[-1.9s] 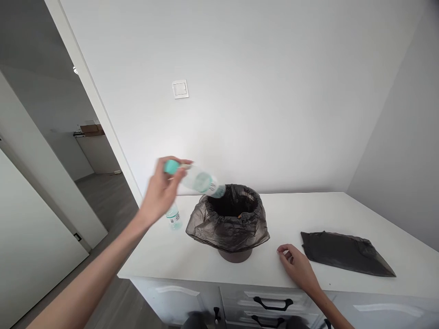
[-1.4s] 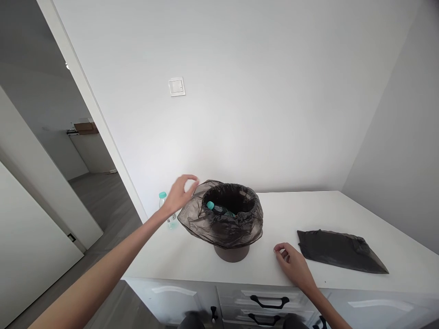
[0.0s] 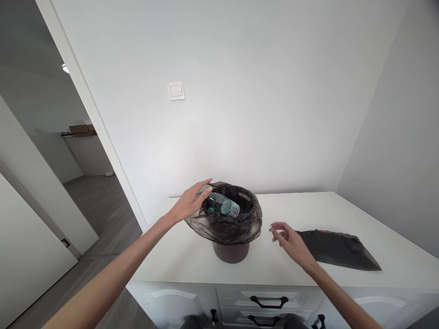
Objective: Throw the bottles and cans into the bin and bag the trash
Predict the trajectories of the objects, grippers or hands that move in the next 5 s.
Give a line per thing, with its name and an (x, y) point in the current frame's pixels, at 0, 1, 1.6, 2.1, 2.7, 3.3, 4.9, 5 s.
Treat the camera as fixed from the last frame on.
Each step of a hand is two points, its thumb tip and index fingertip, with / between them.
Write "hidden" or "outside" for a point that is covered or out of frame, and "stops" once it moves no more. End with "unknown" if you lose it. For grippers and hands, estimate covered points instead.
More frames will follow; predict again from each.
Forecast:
clear plastic bottle with teal cap: (224, 204) (266, 185) (287, 179) (303, 174) stops
purple-brown plastic bin: (230, 235) (270, 213) (291, 208) (306, 204) stops
translucent black trash bag: (226, 217) (270, 197) (292, 191) (309, 187) stops
left hand: (210, 189)/(213, 180) (189, 255)/(191, 245) stops
right hand: (272, 229)/(271, 228) (295, 189)/(302, 184) unknown

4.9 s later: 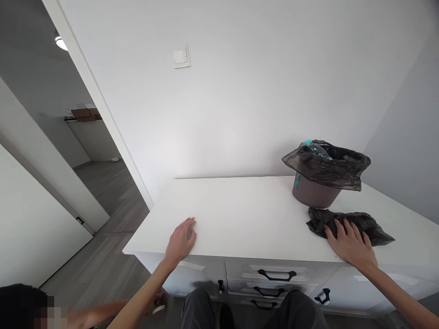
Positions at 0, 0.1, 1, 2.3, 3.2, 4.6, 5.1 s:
right hand: (327, 230)/(337, 221) (327, 230)/(337, 220) (325, 227)/(330, 216) (333, 213)/(335, 195) (319, 166)/(329, 165) (312, 162)/(312, 163) (325, 160)/(328, 160)

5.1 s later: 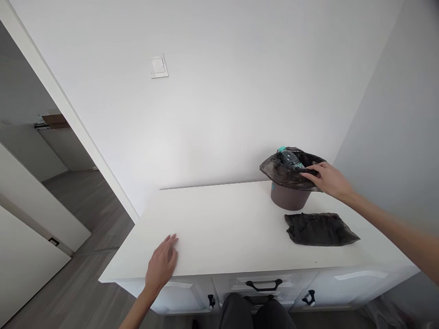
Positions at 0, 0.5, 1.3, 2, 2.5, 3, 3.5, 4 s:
clear plastic bottle with teal cap: (291, 159) (291, 159) (218, 194) (224, 185) (224, 185) (224, 185) (219, 179) (214, 153)
purple-brown plastic bin: (292, 187) (292, 187) (229, 233) (232, 220) stops
translucent black trash bag: (293, 170) (293, 170) (223, 215) (245, 181) (250, 194) (230, 205) (229, 180) (227, 158)
left hand: (174, 250)/(178, 240) (174, 250)/(178, 240) (180, 237)/(186, 234) (195, 168)/(186, 169) (178, 195)/(170, 193) (198, 206)/(195, 192) (187, 150)/(197, 153) (173, 112)/(187, 105)
right hand: (302, 172)/(305, 171) (298, 175)/(302, 174) (261, 206)/(259, 196) (287, 171)/(299, 169) (328, 202)/(327, 200) unknown

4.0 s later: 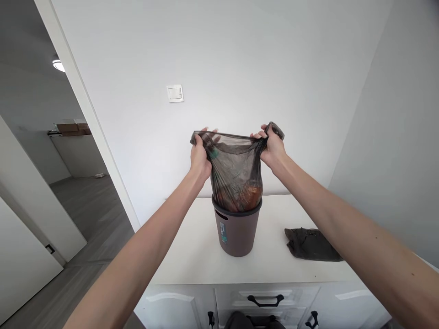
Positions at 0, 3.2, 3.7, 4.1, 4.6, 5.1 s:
translucent black trash bag: (237, 171) (174, 276) (183, 284) (197, 283) (202, 268) (193, 270)
left hand: (196, 134)/(207, 129) (184, 241)/(191, 249) (189, 236)/(188, 239) (198, 231)/(195, 232) (197, 232)/(195, 230) (190, 206)/(201, 216)
right hand: (270, 116)/(267, 127) (181, 222)/(192, 243) (210, 231)/(207, 230) (202, 229)/(207, 226) (209, 226)/(206, 220) (202, 213)/(201, 218)

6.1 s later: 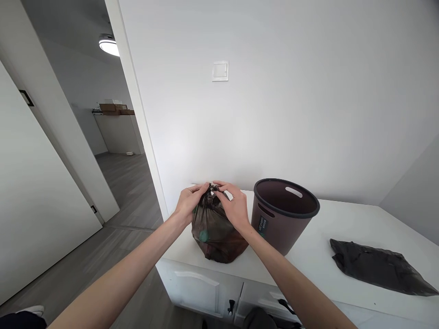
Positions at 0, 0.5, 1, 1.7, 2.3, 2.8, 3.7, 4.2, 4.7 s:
translucent black trash bag: (219, 227) (216, 227) (215, 217) (208, 200) (203, 203) stops
translucent black trash bag: (379, 268) (379, 268) (379, 268) (369, 254) (345, 321) (331, 302) (347, 300) (320, 300) (267, 218)
left hand: (212, 182)/(211, 187) (196, 190)/(194, 194) (229, 242)/(231, 216) (236, 216)/(235, 195) (328, 284)/(321, 294) (260, 260)/(257, 231) (307, 301)/(286, 268) (239, 295)/(243, 260) (245, 261)/(260, 237)
right hand: (217, 191)/(217, 195) (237, 224)/(238, 233) (302, 274)/(297, 256) (353, 262)/(350, 264) (387, 277)/(351, 253) (373, 270)/(349, 279) outside outside (300, 222)/(298, 198)

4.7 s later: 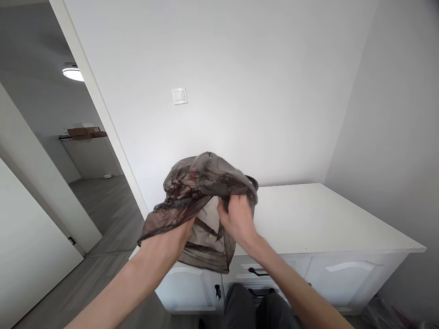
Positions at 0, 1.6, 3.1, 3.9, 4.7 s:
purple-brown plastic bin: (253, 186) (253, 186) (255, 201) (303, 192) (303, 192)
translucent black trash bag: (202, 201) (237, 187) (256, 195) (307, 185) (307, 185)
left hand: (181, 223)/(199, 214) (224, 168)/(226, 172) (213, 234)/(211, 226) stops
right hand: (223, 200)/(225, 186) (252, 168)/(243, 177) (263, 191)/(265, 193) (273, 218)/(271, 214) (268, 227)/(268, 218)

